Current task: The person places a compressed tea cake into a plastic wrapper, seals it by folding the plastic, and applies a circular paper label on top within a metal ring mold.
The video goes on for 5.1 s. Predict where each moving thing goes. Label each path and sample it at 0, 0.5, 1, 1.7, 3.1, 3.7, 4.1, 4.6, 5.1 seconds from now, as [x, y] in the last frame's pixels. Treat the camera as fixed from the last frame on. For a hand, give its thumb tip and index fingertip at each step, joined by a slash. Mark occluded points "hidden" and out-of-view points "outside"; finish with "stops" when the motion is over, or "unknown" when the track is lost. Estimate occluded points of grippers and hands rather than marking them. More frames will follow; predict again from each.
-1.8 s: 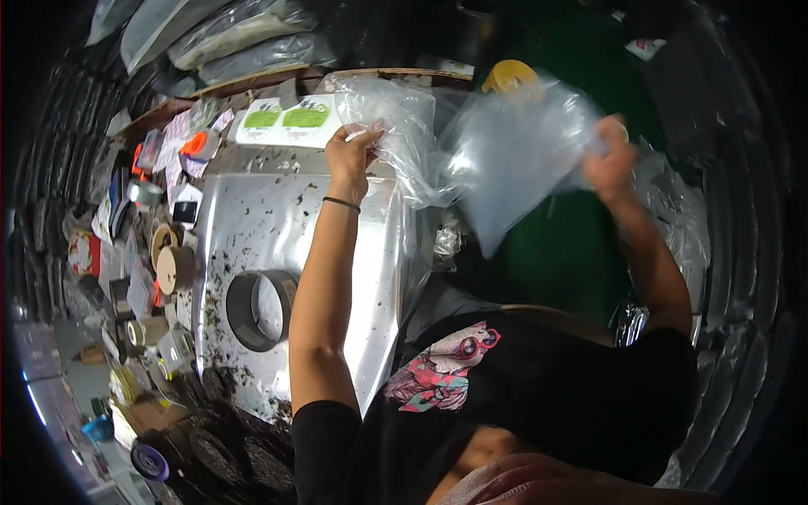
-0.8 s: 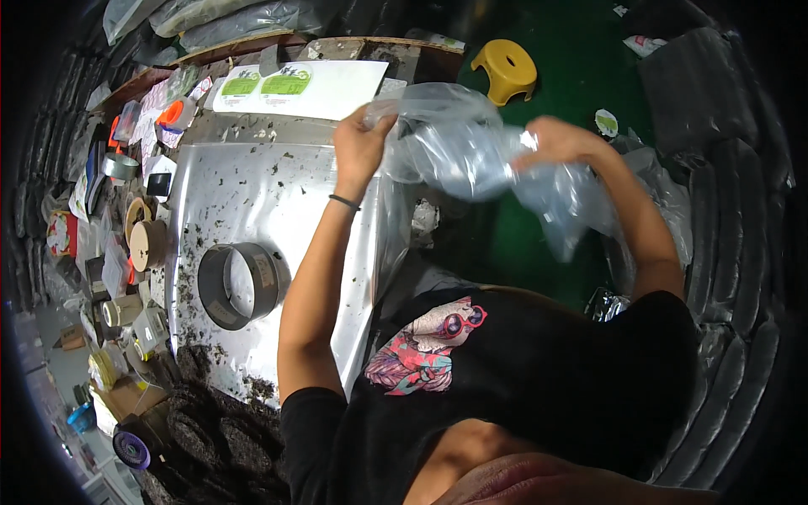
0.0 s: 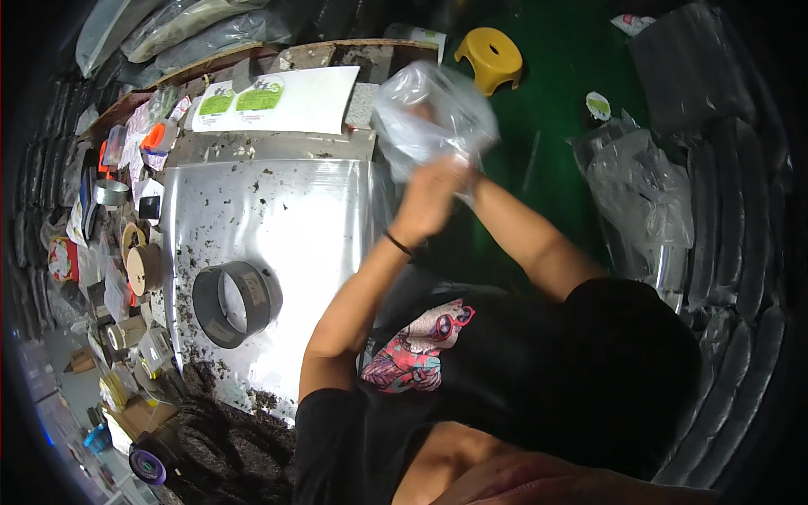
small clear plastic bag: [433, 120] [451, 203] [416, 184] hidden hidden hidden hidden hidden hidden
sheet of six green labels: [419, 40] [419, 40] [419, 40] [419, 40] [451, 130] [181, 218] [115, 161] [146, 153] [146, 161]
left hand: [459, 169]/[466, 175] [380, 156]/[408, 155] [344, 200]/[329, 165] [395, 62]/[395, 49] [402, 49]/[394, 17] [167, 247]/[165, 226] [59, 289]/[67, 284] [273, 416]/[273, 417] [349, 382]/[328, 375]
right hand: [430, 124]/[427, 111] [483, 200]/[465, 145] [403, 224]/[406, 203] [460, 142]/[455, 145] [487, 180]/[478, 176] [287, 107]/[255, 116] [151, 76]/[148, 77] [162, 113]/[163, 105] [274, 306]/[266, 293]

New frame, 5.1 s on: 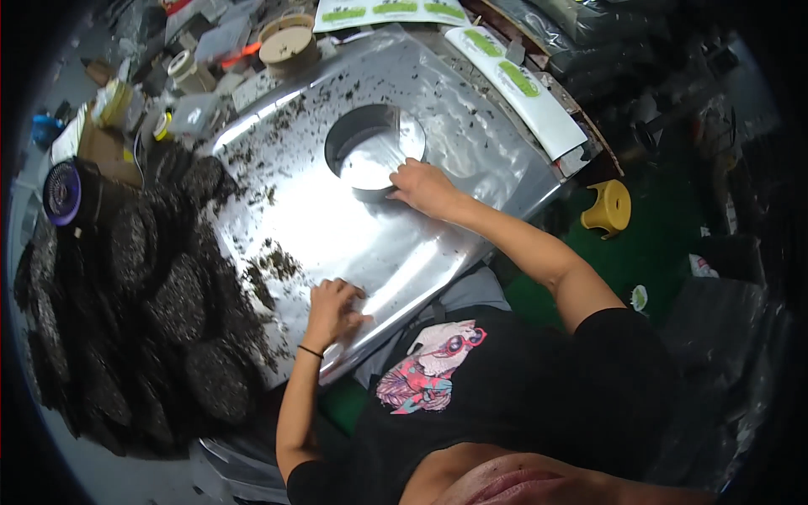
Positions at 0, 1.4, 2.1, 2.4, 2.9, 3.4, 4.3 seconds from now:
metal ring mold: [375, 151] [374, 273] [339, 183] stops
clear plastic wrapper sheet: [391, 240] [416, 191] [367, 198] [373, 209] stops
round cardboard disc: hidden hidden [279, 43] [286, 41] [278, 38] [301, 152] [305, 208]
dark round pressed cake: [221, 379] [221, 379] [221, 379] [221, 379] [221, 379] [224, 376] [211, 260]
left hand: [371, 321]/[358, 298] [276, 196]/[280, 194] [367, 253]/[349, 204] [367, 277]/[365, 245] [296, 312]/[289, 287] [231, 400]/[237, 395] [228, 307]/[226, 267]
right hand: [391, 202]/[395, 186] [430, 321]/[422, 295] [406, 175]/[429, 175] [288, 48]/[284, 15] [276, 29]/[281, 33] [358, 143]/[338, 137] [268, 309]/[232, 261]

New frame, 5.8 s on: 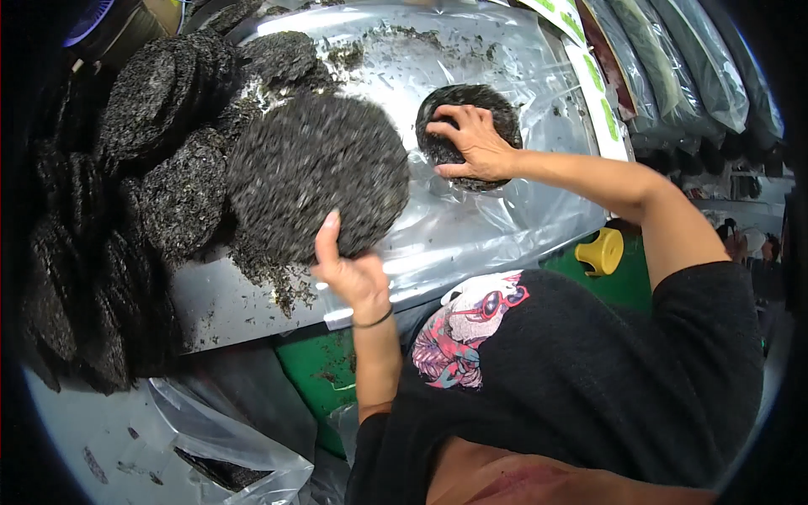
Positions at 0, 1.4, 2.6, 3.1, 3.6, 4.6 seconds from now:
clear plastic wrapper sheet: [467, 177] [467, 177] [466, 180] [536, 178] [493, 155] [493, 150]
dark round pressed cake: [318, 177] [452, 130] [435, 122] [428, 121] [438, 129] [454, 149]
left hand: [328, 218]/[319, 197] [471, 121]/[395, 74] [471, 153]/[455, 109] [457, 151]/[442, 109] [451, 185]/[443, 169] [450, 178]/[439, 171]
right hand: [439, 172]/[428, 128] [477, 119]/[495, 112] [476, 121]/[503, 88] [576, 208]/[553, 201] [472, 146]/[460, 133] [554, 145]/[559, 133]

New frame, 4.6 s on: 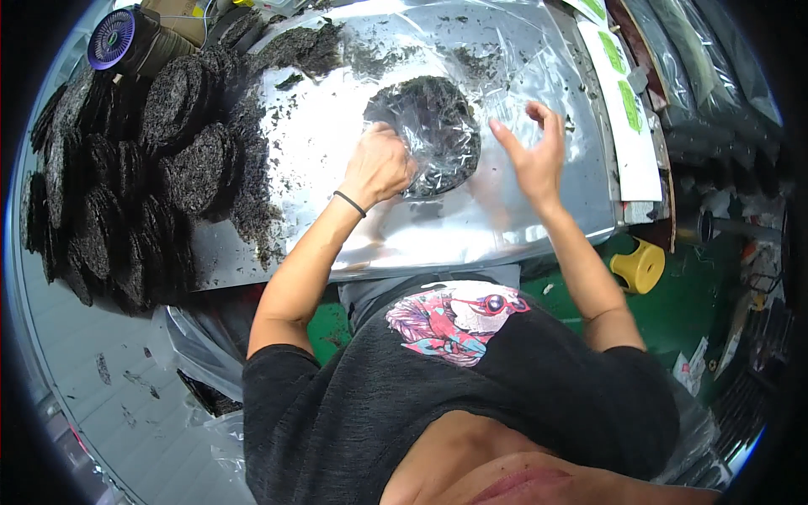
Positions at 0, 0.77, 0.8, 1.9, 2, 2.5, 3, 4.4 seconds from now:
clear plastic wrapper sheet: [425, 133] [415, 138] [414, 138] [421, 156] [420, 156] [421, 154] stops
dark round pressed cake: [423, 134] [420, 137] [419, 137] [419, 155] [417, 155] [424, 153] stops
left hand: [409, 162]/[400, 155] [415, 162]/[400, 167] [414, 163]/[399, 167] [412, 136]/[421, 116] [408, 154]/[426, 99] [423, 187]/[413, 97] [427, 157]/[433, 135] [413, 180]/[418, 149]
right hand: [503, 124]/[511, 110] [434, 138]/[437, 136] [434, 138]/[442, 136] [425, 170]/[428, 148] [427, 146]/[433, 141] [426, 168]/[428, 151] [416, 203]/[443, 178] [625, 72]/[636, 83]

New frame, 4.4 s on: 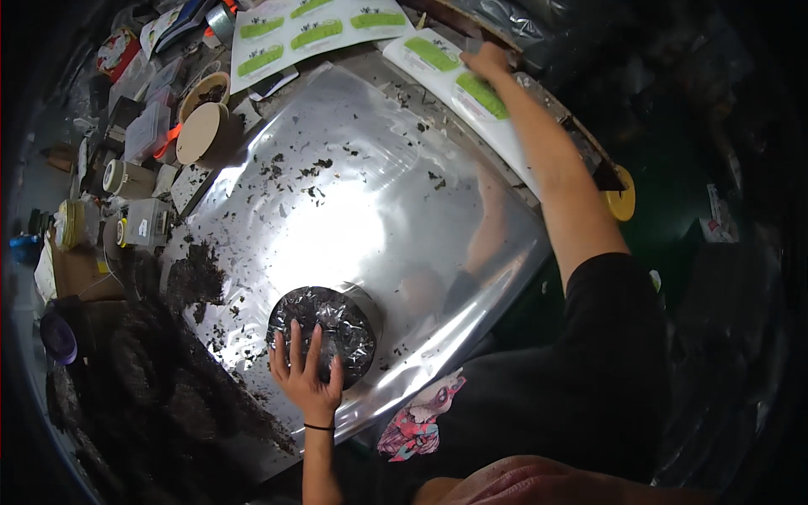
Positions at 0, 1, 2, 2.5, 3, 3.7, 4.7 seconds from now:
metal ring mold: [326, 335] [326, 335] [326, 335] [326, 335] [326, 335] [331, 330] [302, 325]
clear plastic wrapper sheet: [322, 335] [322, 335] [322, 335] [322, 335] [322, 335] [322, 335] [353, 282]
dark round pressed cake: [322, 335] [322, 335] [322, 335] [322, 335] [322, 335] [322, 335] [355, 284]
round green and white label: [481, 95] [477, 95] [614, 72] [316, 340] [325, 334] [325, 334] [356, 272]
left hand: [333, 357]/[318, 330] [332, 356]/[317, 330] [341, 340]/[327, 317] [340, 351]/[289, 334] [285, 370]/[277, 343] [295, 359]/[283, 341] [283, 381]/[274, 362]
right hand: [457, 56]/[476, 54] [461, 121]/[470, 100] [631, 76]/[618, 73] [351, 371]/[323, 335] [322, 370]/[290, 348] [319, 368]/[290, 349] [381, 263]/[386, 257]

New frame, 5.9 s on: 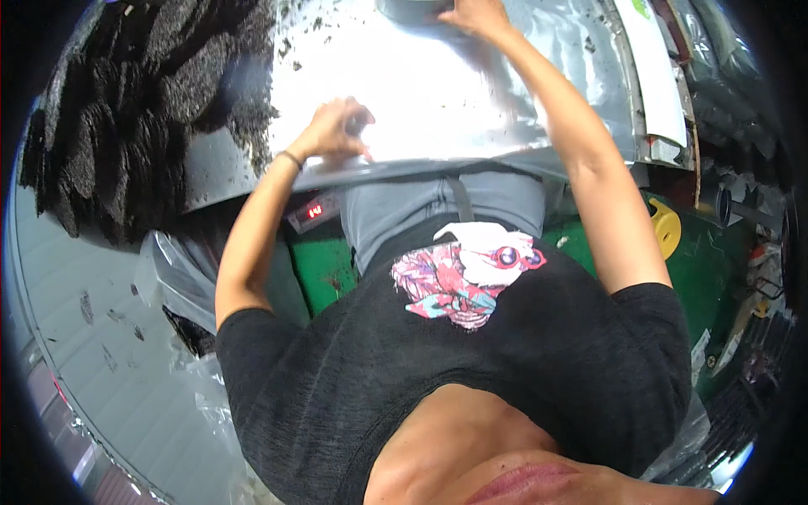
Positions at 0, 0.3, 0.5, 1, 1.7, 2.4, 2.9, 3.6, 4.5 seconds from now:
metal ring mold: [417, 10] outside [418, 106] [443, 12] stops
clear plastic wrapper sheet: [454, 88] [442, 66] [445, 60] [452, 76] [454, 62] stops
round cardboard disc: hidden hidden hidden hidden outside [428, 2] [428, 2] [428, 2] hidden
dark round pressed cake: [199, 80] [199, 80] [199, 80] [199, 80] [199, 80] [199, 93] [227, 70] [261, 55] [297, 68]
left hand: [368, 156]/[367, 124] [367, 110]/[364, 111] [357, 13]/[357, 17] [347, 131]/[341, 123] [217, 119]/[170, 102] [189, 128]/[162, 96] [220, 101]/[219, 86] [263, 84]/[253, 64] [241, 120]/[260, 84]
right hand: [438, 17]/outside [432, 20]/[456, 1] [485, 163]/[509, 129] [502, 92]/[527, 100] outside [231, 128]/[228, 91] [251, 103]/[232, 59] [292, 67]/[279, 26] [427, 57]/[411, 21]

